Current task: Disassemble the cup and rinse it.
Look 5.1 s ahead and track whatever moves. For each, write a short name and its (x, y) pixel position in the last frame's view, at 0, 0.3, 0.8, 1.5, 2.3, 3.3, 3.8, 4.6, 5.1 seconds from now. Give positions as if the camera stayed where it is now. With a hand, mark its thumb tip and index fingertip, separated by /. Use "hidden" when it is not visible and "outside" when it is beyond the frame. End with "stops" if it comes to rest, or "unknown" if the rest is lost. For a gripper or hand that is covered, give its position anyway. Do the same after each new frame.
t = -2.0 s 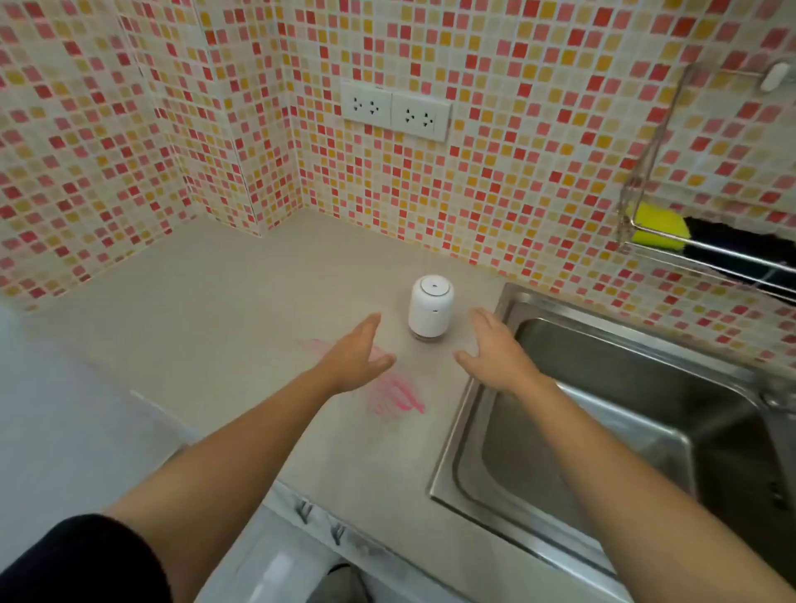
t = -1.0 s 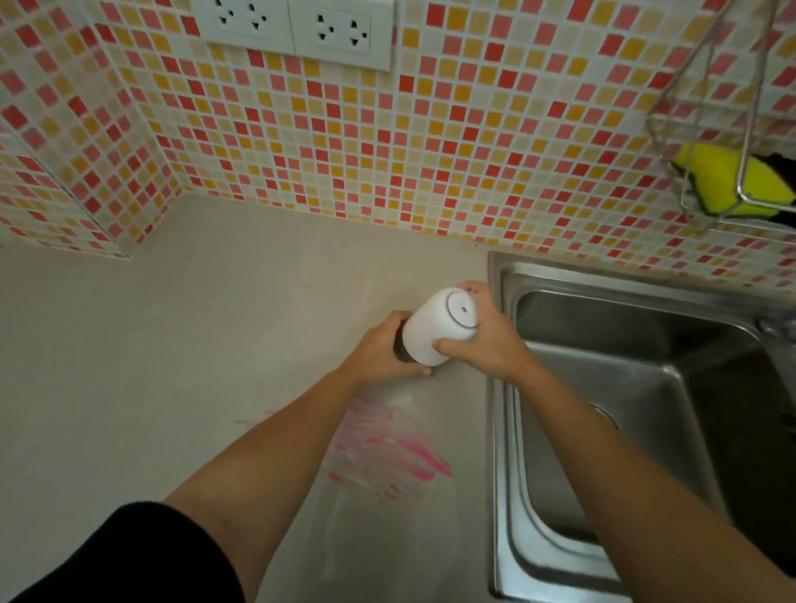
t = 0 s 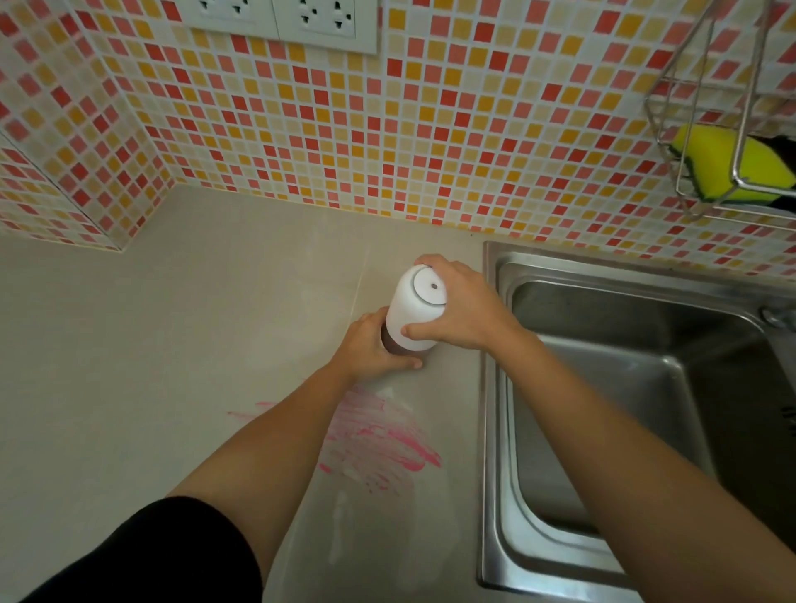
white cylindrical cup cover: (417, 306) (425, 290) (488, 303) (444, 324) (436, 327) stops
clear plastic cup: (394, 342) (406, 338) (397, 316) (367, 315) (683, 318) (697, 365) (768, 373) (789, 328) (763, 344)
small white and pink toothbrush stick: hidden hidden (482, 257) (443, 322) stops
left hand: (425, 364)/(408, 317) (423, 363)/(406, 309) (410, 353)/(396, 297) (385, 347)/(363, 295) (716, 377)/(723, 303) (663, 374)/(716, 348) (793, 413)/(772, 359) outside/(788, 313) outside/(760, 329)
right hand: (406, 329)/(418, 262) (413, 306)/(438, 241) (478, 309)/(497, 306) (420, 370)/(459, 315) (737, 395)/(759, 370) outside outside (793, 394)/outside (786, 398)/outside

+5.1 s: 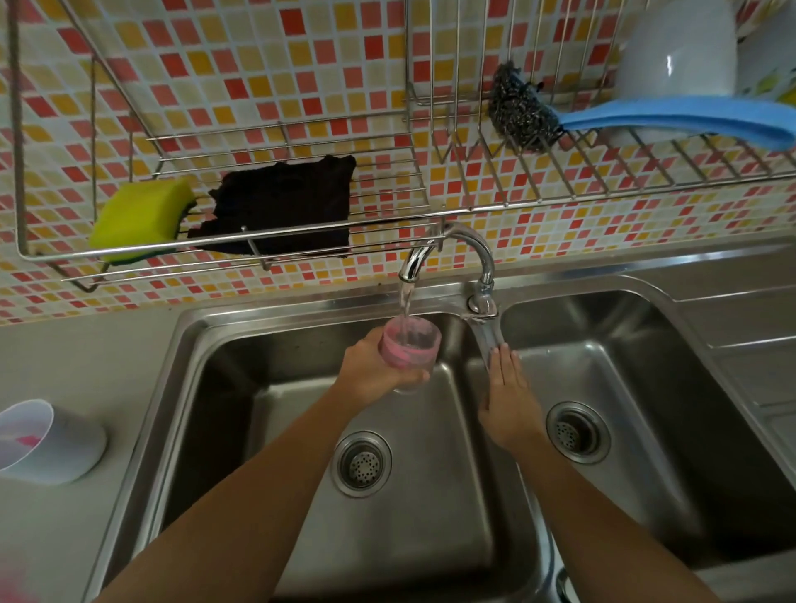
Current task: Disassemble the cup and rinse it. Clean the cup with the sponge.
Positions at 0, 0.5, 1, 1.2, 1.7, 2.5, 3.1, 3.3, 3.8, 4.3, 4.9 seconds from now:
clear plastic cup: (410, 348) (410, 336) (416, 327) (402, 341) (249, 415) (181, 393) (253, 424) (269, 426) (286, 438) (282, 426) (298, 442)
yellow and green sponge: (141, 219) (141, 219) (141, 219) (141, 219) (141, 219) outside (289, 426) (293, 425) (325, 455) (312, 416) (337, 459)
left hand: (427, 378)/(405, 333) (424, 371)/(403, 322) (436, 363)/(410, 311) (421, 385)/(396, 326) (268, 463)/(247, 387) (208, 440)/(177, 363) (290, 477)/(266, 383) (306, 481)/(268, 389) (303, 486)/(268, 409) (304, 475)/(261, 378) (318, 489)/(273, 410)
right hand: (485, 388)/(499, 345) (462, 332)/(461, 304) (481, 304)/(492, 289) (493, 315)/(497, 318) (177, 185)/(196, 163) outside (331, 470)/(264, 418) (325, 433)/(290, 431) (356, 459)/(326, 467) (351, 432)/(325, 439) (367, 491)/(348, 472)

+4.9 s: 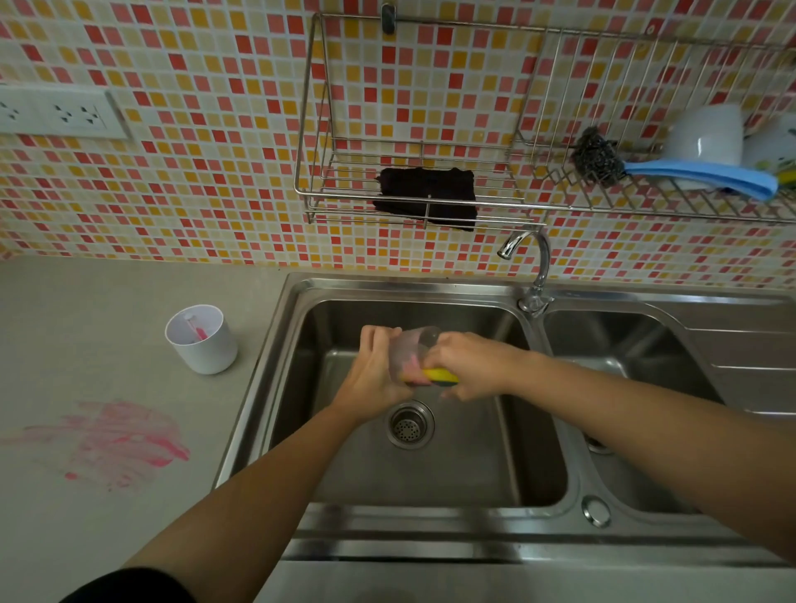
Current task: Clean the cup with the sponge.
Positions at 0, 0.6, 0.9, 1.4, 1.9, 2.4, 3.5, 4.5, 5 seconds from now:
clear plastic cup: (412, 356) (418, 359) (420, 355) (425, 349) (429, 348) (428, 353) (443, 350) (447, 361) (428, 350)
yellow and green sponge: (438, 373) (442, 377) (448, 374) (443, 359) (431, 370) (445, 375) (448, 374) (464, 383) (483, 346)
left hand: (423, 389)/(396, 332) (426, 393)/(408, 335) (432, 387)/(408, 331) (432, 384)/(418, 322) (435, 383)/(412, 322) (434, 389)/(419, 331) (449, 383)/(431, 319) (453, 399)/(437, 338) (442, 389)/(415, 336)
right hand: (459, 396)/(447, 381) (459, 390)/(433, 379) (473, 383)/(440, 378) (473, 370)/(439, 359) (473, 389)/(441, 372) (468, 384)/(445, 376) (474, 389)/(462, 369) (491, 393)/(459, 389) (468, 349)/(467, 329)

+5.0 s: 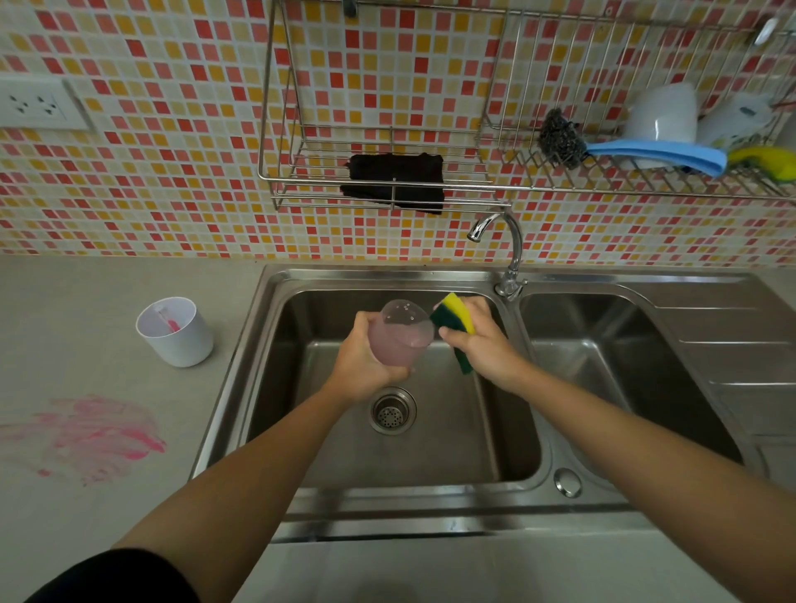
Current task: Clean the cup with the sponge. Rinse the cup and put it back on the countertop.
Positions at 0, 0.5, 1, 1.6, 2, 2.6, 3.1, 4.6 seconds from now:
clear plastic cup: (400, 333) (366, 308) (322, 317) (304, 311) (385, 323) (413, 369) (407, 319) (456, 310)
yellow and green sponge: (454, 327) (456, 285) (358, 138) (321, 171) stops
left hand: (414, 371)/(387, 320) (395, 343)/(357, 285) (349, 355)/(315, 290) (328, 347)/(297, 283) (408, 362)/(376, 305) (382, 370)/(402, 334) (375, 350)/(421, 326) (473, 320)/(448, 293)
right hand: (438, 330)/(438, 311) (465, 255)/(464, 235) (353, 86)/(371, 73) (296, 115)/(322, 113) (466, 215)/(464, 204) (522, 388)/(538, 365) (523, 392)/(539, 369) (504, 346)/(520, 322)

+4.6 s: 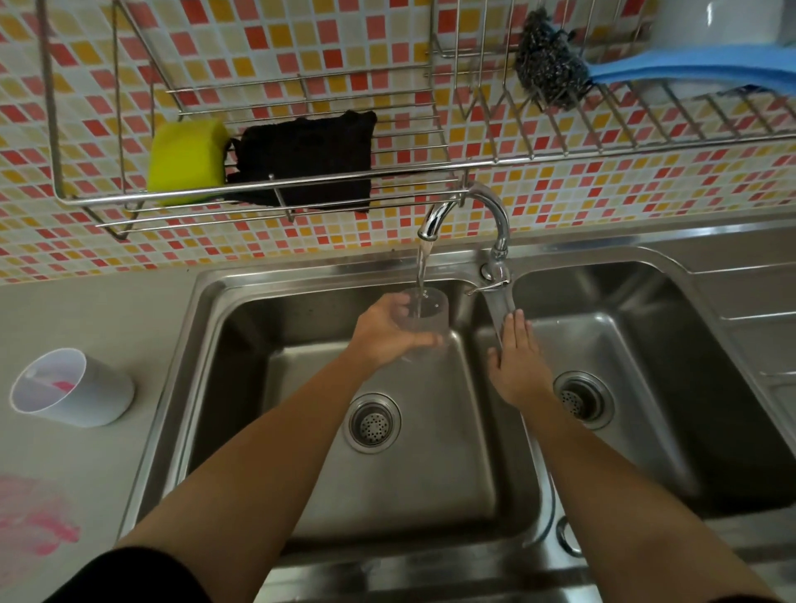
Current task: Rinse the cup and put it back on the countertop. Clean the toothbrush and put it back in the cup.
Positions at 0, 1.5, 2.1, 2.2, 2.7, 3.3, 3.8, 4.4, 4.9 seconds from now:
white cylindrical cup cover: (72, 388) (72, 388) (72, 388) (72, 388) (72, 388) (72, 388) (72, 388) (70, 385) (88, 384)
clear plastic cup: (423, 322) (416, 316) (384, 373) (379, 371) (346, 340) (112, 439) (10, 402) (3, 403) (3, 403)
left hand: (444, 336)/(414, 297) (428, 340)/(414, 289) (377, 401)/(390, 348) (365, 396)/(384, 345) (359, 386)/(382, 339) (76, 475)/(66, 414) outside (34, 379)/(61, 358) (31, 366)/(48, 356)
right hand: (493, 348)/(513, 315) (496, 270)/(489, 271) (495, 359)/(508, 327) (497, 361)/(508, 327) (491, 362)/(503, 328) (236, 426)/(246, 418) (132, 435)/(152, 391) (22, 432)/(75, 361) (28, 427)/(89, 360)

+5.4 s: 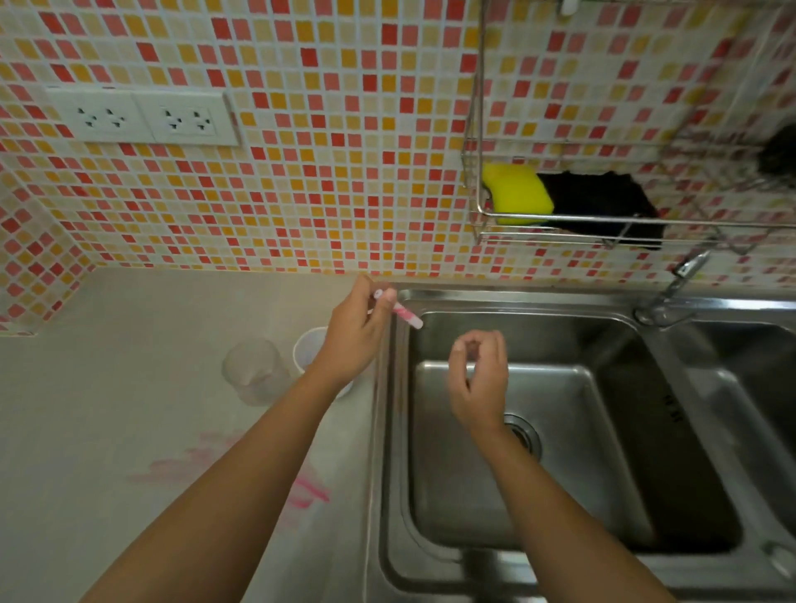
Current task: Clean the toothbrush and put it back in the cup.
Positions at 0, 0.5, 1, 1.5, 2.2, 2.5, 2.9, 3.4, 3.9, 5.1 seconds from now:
small white and pink toothbrush stick: (402, 311) (477, 326) (501, 313) (561, 334) (570, 370) (569, 377) (572, 375) (600, 348) hidden (606, 356)
yellow and green sponge: (516, 194) (515, 191) (604, 169) (690, 311) (604, 354) (594, 361) (592, 363) (619, 363) (609, 366) (650, 332)
left hand: (392, 289)/(391, 293) (469, 302)/(465, 308) (480, 296)/(478, 299) (545, 321)/(526, 327) (568, 368)/(576, 371) (571, 377)/(588, 381) (568, 375)/(593, 383) (593, 361)/(577, 354) (593, 388)/(603, 377) (597, 362)/(587, 359)
right hand: (460, 341)/(455, 337) (486, 182)/(535, 132) (620, 133)/(598, 133) (715, 324)/(677, 265) (612, 376)/(606, 334) (605, 377)/(601, 336) (602, 380)/(598, 341) (626, 375)/(623, 337) (624, 379)/(619, 341) (657, 342)/(676, 310)

